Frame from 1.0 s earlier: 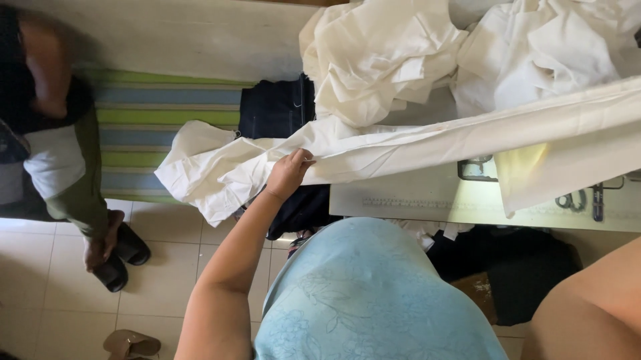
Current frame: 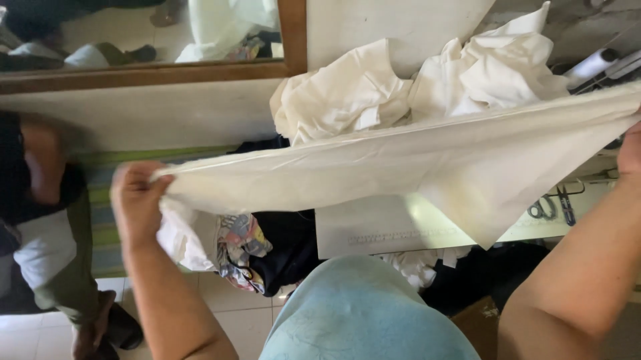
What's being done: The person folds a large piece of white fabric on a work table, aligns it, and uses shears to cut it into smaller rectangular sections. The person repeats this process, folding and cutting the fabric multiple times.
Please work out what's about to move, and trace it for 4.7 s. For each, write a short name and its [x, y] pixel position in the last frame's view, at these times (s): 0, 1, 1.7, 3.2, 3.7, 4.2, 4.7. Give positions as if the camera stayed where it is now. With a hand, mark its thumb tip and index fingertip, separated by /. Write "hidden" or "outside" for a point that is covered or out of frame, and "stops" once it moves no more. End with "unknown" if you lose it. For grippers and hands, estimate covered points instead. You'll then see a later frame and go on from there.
large white fabric: [391, 165] [319, 155] [345, 225] [346, 218] stops
left hand: [176, 177]/[158, 163] [161, 218]/[162, 217] [213, 265]/[212, 270] [230, 215]/[231, 219] [231, 210]/[228, 213] [240, 207]/[240, 210] [358, 221]/[361, 205]
right hand: [619, 120]/[632, 92] [488, 208]/[498, 207] [467, 220]/[468, 220] [454, 187]/[462, 199] [454, 187]/[456, 195] [463, 193]/[462, 199] [460, 189]/[460, 194]

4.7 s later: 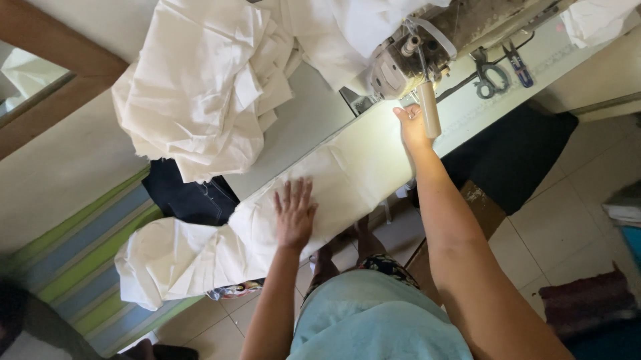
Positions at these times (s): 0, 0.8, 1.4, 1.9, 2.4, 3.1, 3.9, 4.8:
large white fabric: [290, 210] [306, 206] [313, 188] [314, 187] [320, 182] [307, 193] [265, 215] [260, 204]
left hand: [305, 205]/[300, 185] [342, 191]/[336, 168] [285, 204]/[278, 188] [285, 197]/[270, 183] [310, 190]/[300, 169] [351, 188]/[354, 169] [293, 217]/[276, 196] [267, 218]/[255, 200]
right hand: [398, 108]/[401, 113] [348, 168]/[337, 151] [404, 136]/[401, 117] [356, 159]/[355, 138] [368, 154]/[369, 133] [417, 171]/[429, 158] [395, 189]/[374, 175] [367, 173]/[340, 161]

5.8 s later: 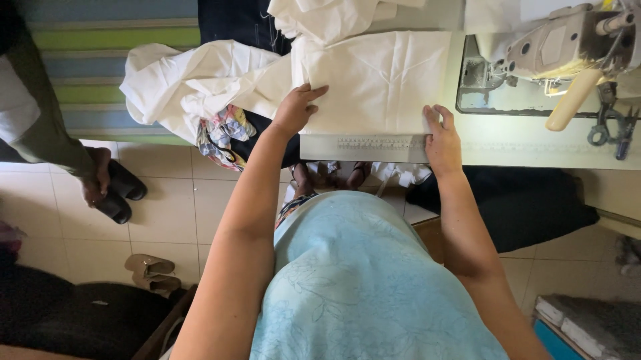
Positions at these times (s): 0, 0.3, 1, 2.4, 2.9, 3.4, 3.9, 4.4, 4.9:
large white fabric: [320, 88] [324, 90] [320, 95] [313, 97] [311, 95] [308, 95] [322, 89] [328, 94] [351, 106]
left hand: [317, 108]/[330, 87] [317, 109]/[328, 88] [315, 118]/[327, 98] [316, 120]/[327, 98] [310, 121]/[321, 84] [328, 89]/[329, 59] [361, 101]/[366, 73] [373, 100]/[380, 71] [389, 94]/[392, 77]
right hand: [434, 133]/[427, 106] [443, 139]/[430, 119] [433, 137]/[434, 133] [433, 144]/[432, 121] [429, 145]/[427, 117] [423, 148]/[423, 123] [387, 72]/[385, 54] [431, 121]/[437, 101] [458, 112]/[469, 95]

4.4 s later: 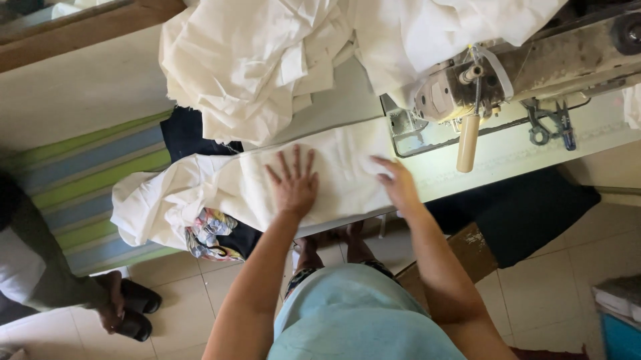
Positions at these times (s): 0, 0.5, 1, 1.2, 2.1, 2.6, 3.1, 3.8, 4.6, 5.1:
large white fabric: [275, 185] [300, 189] [296, 188] [291, 184] [291, 182] [294, 181] [291, 182] [283, 183] [275, 181] [273, 183]
large metal shears: [539, 122] [539, 122] [539, 122] [542, 123] [389, 273] [360, 277] [353, 256] [348, 243] [342, 211] [338, 200]
left hand: [318, 176]/[314, 151] [331, 165]/[328, 150] [344, 185]/[341, 162] [346, 187]/[344, 162] [328, 187]/[331, 166] [321, 195]/[319, 173] [323, 198]/[320, 175] [323, 199]/[317, 174] [321, 199]/[312, 172] [320, 199]/[308, 172]
right hand: [376, 177]/[373, 159] [396, 162]/[400, 143] [461, 154]/[461, 149] [542, 142]/[545, 128] [402, 313]/[399, 307] [364, 315]/[365, 311] [348, 290]/[358, 291] [338, 276]/[351, 283] [334, 242]/[345, 253] [330, 228]/[343, 238]

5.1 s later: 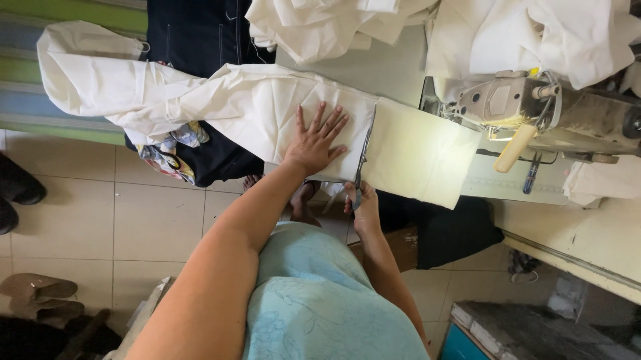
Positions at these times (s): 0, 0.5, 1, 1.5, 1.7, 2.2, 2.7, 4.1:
large white fabric: [275, 115] [241, 108] [233, 103] [152, 92] stops
large metal shears: [364, 157] [364, 148] [367, 141] [404, 189] [414, 194] [416, 224] [395, 238] [386, 234]
folded white fabric rectangle: hidden [421, 155] [421, 155] [421, 155] [420, 156] [381, 139] [386, 140] [388, 140]
left hand: [347, 149]/[348, 116] [345, 151]/[345, 115] [341, 148]/[338, 123] [217, 101]/[208, 82] [376, 144]/[385, 121] [344, 137]/[357, 118] [375, 154]/[388, 133] [374, 154]/[384, 133]
right hand: [346, 180]/[351, 194] [349, 168]/[353, 182] [352, 162]/[355, 175] [383, 212]/[390, 222] [391, 214]/[396, 226] [397, 242]/[397, 247] [404, 274]/[374, 268] [400, 268]/[366, 263]

